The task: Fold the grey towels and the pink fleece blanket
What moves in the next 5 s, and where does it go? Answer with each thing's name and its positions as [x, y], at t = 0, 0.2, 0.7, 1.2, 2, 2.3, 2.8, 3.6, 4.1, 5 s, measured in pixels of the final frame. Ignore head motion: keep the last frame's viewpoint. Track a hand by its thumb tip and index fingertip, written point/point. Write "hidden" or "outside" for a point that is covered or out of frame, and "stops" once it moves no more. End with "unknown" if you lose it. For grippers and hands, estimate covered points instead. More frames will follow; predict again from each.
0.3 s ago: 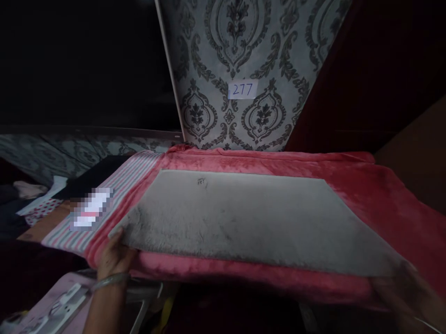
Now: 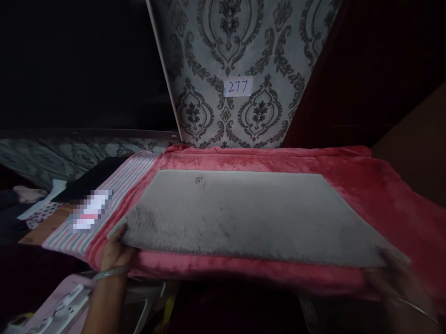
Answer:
grey towel: [245, 212] [247, 213] [271, 209] [269, 209] [270, 208] stops
left hand: [129, 223]/[134, 216] [140, 202]/[141, 195] [262, 237]/[276, 225] [248, 245]/[265, 230] [251, 252]/[260, 240] [226, 245]/[233, 233] [212, 226]/[214, 213] [214, 193]/[215, 183] [255, 196]/[261, 182] [274, 215]/[278, 200]

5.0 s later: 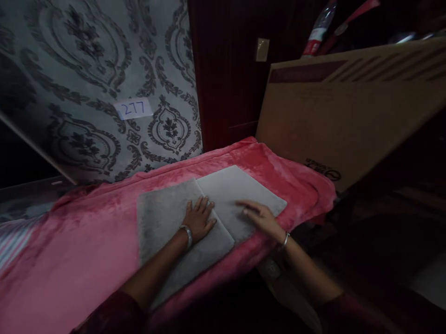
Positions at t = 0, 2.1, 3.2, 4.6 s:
grey towel: [209, 218] [187, 229] stops
left hand: [215, 221]/[214, 205] [174, 197]/[174, 192] [161, 207]/[157, 198] [182, 203]/[184, 191]
right hand: [244, 212]/[238, 207] [210, 255]/[182, 243] [219, 254]/[202, 239] [176, 287]/[157, 277]

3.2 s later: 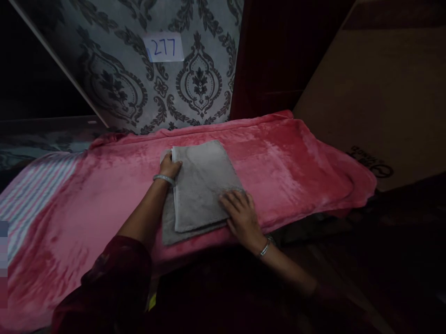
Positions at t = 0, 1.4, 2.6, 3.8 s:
left hand: [181, 164]/[177, 155] [200, 164]/[203, 154] [218, 237]/[225, 204] [159, 238]/[151, 222]
right hand: [232, 215]/[218, 199] [192, 230]/[176, 219] [201, 174]/[193, 164] [207, 165]/[202, 151]

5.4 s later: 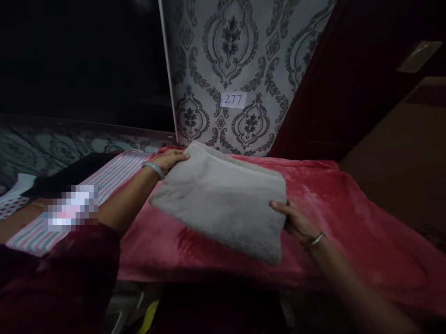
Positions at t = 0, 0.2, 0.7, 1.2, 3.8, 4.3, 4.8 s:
grey towel: [223, 199] [219, 211] [220, 209] [220, 209] [215, 195] [216, 193] [215, 201]
left hand: [190, 156]/[188, 157] [196, 166]/[193, 169] [242, 228]/[244, 211] [207, 186]/[209, 178] [189, 174]/[185, 175] [186, 185]/[178, 176] [195, 193]/[194, 178]
right hand: [266, 202]/[260, 195] [261, 217]/[257, 208] [240, 219]/[235, 201] [234, 217]/[233, 202] [248, 180]/[247, 180] [248, 201]/[250, 190] [256, 202]/[260, 184]

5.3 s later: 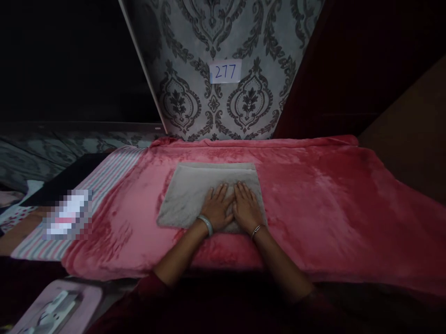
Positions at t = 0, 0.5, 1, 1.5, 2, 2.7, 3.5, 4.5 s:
left hand: [233, 213]/[234, 192] [188, 186]/[183, 175] [224, 181]/[222, 170] [189, 165]/[189, 161] [220, 186]/[222, 174] [188, 188]/[187, 177] [199, 212]/[195, 195] [183, 177]/[178, 177]
right hand: [236, 203]/[234, 186] [231, 203]/[232, 186] [224, 173]/[224, 166] [224, 174]/[226, 166] [225, 176]/[224, 164] [219, 187]/[222, 176] [223, 215]/[220, 197] [246, 178]/[245, 179]

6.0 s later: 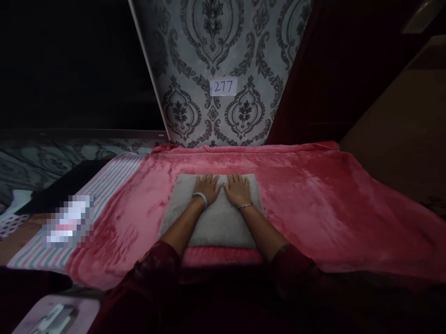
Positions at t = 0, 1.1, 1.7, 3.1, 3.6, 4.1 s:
left hand: [219, 184]/[217, 175] [232, 189]/[231, 179] [190, 189]/[185, 180] [229, 184]/[229, 176] [192, 178]/[190, 173] [184, 175]/[179, 171]
right hand: [224, 183]/[227, 175] [232, 186]/[228, 179] [233, 188]/[232, 177] [228, 181]/[227, 176] [228, 181]/[228, 175] [245, 177]/[250, 168]

